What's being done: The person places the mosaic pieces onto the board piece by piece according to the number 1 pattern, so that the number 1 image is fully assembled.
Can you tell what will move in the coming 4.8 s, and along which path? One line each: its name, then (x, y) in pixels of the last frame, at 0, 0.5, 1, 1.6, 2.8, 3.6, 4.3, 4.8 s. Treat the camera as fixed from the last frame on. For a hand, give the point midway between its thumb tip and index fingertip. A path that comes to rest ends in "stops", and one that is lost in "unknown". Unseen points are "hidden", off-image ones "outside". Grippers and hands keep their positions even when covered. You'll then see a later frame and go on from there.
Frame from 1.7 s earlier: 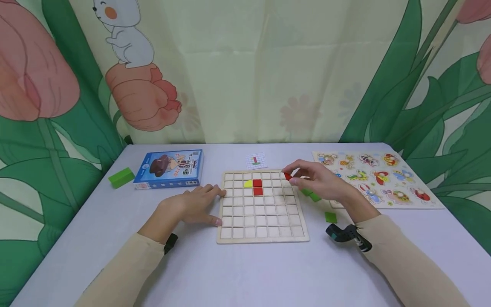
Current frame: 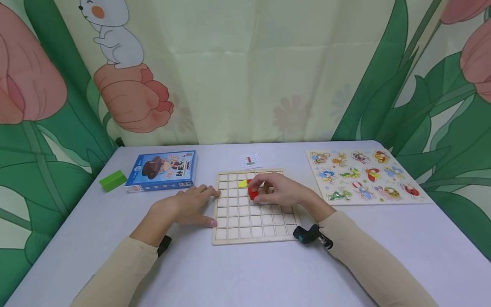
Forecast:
right hand: (254, 195) (255, 199) (255, 200) (258, 200) (290, 198) (312, 205) (324, 216) (324, 216)

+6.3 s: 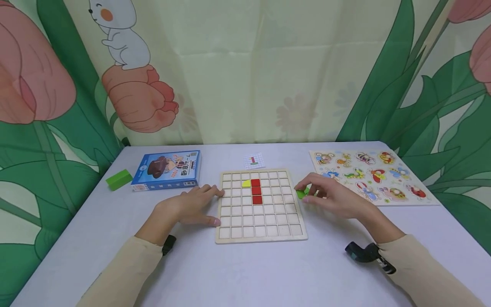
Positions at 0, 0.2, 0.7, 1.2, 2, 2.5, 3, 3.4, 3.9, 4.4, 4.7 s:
green square tile: (301, 194) (295, 192) (285, 190) (271, 190) (249, 202) (247, 207) stops
right hand: (303, 196) (298, 195) (287, 193) (272, 193) (249, 204) (247, 210) (248, 210) (248, 211) (252, 210) (262, 206) (269, 204)

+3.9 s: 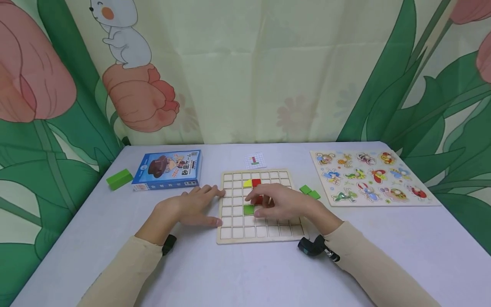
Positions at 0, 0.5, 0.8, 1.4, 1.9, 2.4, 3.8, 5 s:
green square tile: (314, 195) (314, 195) (314, 195) (314, 195) (314, 195) (314, 195) (314, 191) (293, 188)
right hand: (253, 210) (263, 206) (271, 204) (290, 196) (304, 195) (314, 196) (316, 191) (296, 189)

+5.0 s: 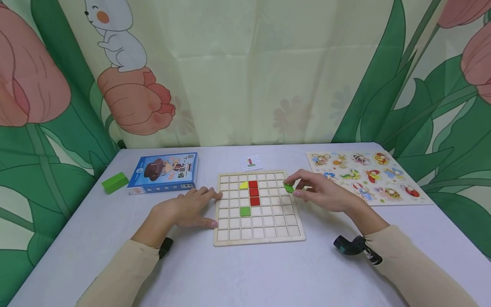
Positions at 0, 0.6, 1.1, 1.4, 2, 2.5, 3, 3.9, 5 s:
green square tile: (289, 188) (270, 193) (260, 199) (256, 204) (256, 209) stops
right hand: (292, 190) (272, 194) (262, 201) (258, 206) (257, 211) (259, 211) (261, 209) (280, 195) (300, 191)

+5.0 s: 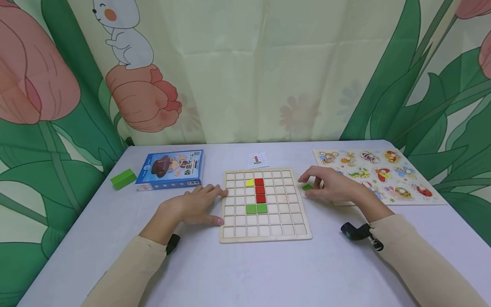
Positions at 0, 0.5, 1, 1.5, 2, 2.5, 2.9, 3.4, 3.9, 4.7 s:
green square tile: (307, 187) (309, 190) (306, 190) (302, 190) (294, 189) (283, 188) (273, 193) (271, 199) (271, 204) (272, 206)
right hand: (306, 190) (309, 192) (307, 190) (306, 193) (297, 191) (286, 191) (277, 195) (272, 203) (272, 207) (274, 208)

